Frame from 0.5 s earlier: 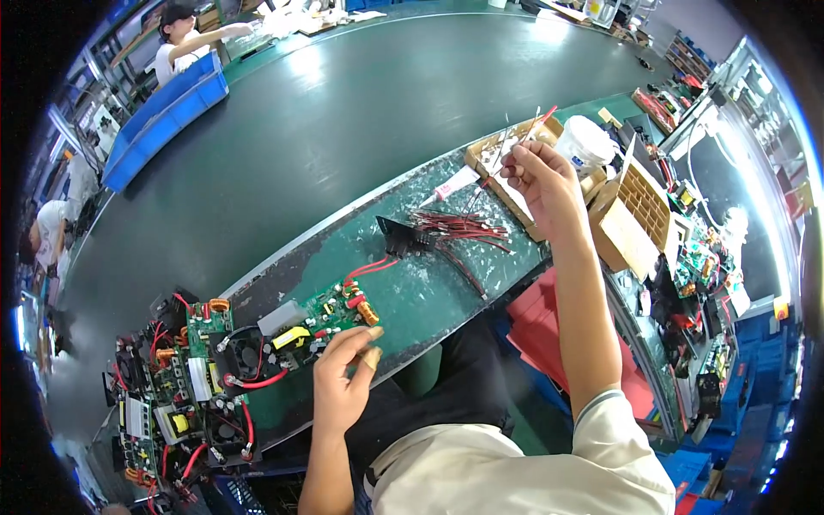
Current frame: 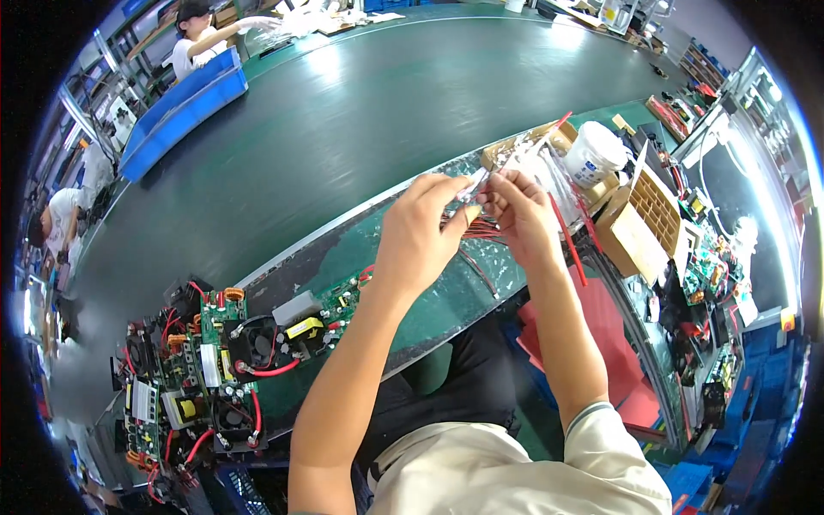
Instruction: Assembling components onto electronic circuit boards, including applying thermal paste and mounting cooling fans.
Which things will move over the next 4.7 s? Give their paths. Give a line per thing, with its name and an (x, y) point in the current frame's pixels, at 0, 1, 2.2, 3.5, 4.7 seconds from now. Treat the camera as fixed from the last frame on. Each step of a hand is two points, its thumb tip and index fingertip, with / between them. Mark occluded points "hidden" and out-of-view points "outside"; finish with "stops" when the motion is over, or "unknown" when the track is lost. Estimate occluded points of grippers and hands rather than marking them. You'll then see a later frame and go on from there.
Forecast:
thin red-black wire with white connectors: (474, 194) (382, 238) (343, 299) (335, 299) (323, 287)
left hand: (464, 203)/(465, 180) (325, 261)/(325, 247) (362, 368)/(334, 325) (352, 350)/(327, 318) (336, 332)/(323, 307)
right hand: (498, 176)/(494, 176) (376, 250)/(368, 239) (343, 306)/(338, 300) (341, 305)/(337, 299) (328, 296)/(327, 289)

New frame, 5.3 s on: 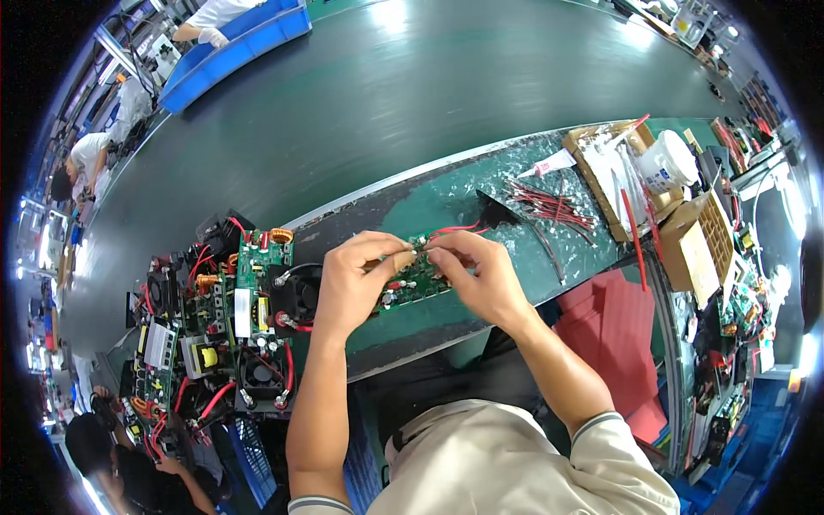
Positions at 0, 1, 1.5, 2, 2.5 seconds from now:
thin red-black wire with white connectors: (418, 247) (446, 260) (452, 255) (457, 249) hidden
black end panel with socket: (496, 211) (499, 215) (489, 216) (472, 222) (463, 234)
left hand: (402, 259)/(407, 247) (436, 265)/(444, 250) (447, 258)/(455, 245) (440, 263)/(450, 247) (440, 262)/(445, 253)
right hand: (434, 256)/(434, 250) (519, 232)/(515, 200) (481, 252)/(480, 243) (467, 253)/(466, 237) (468, 260)/(470, 230)

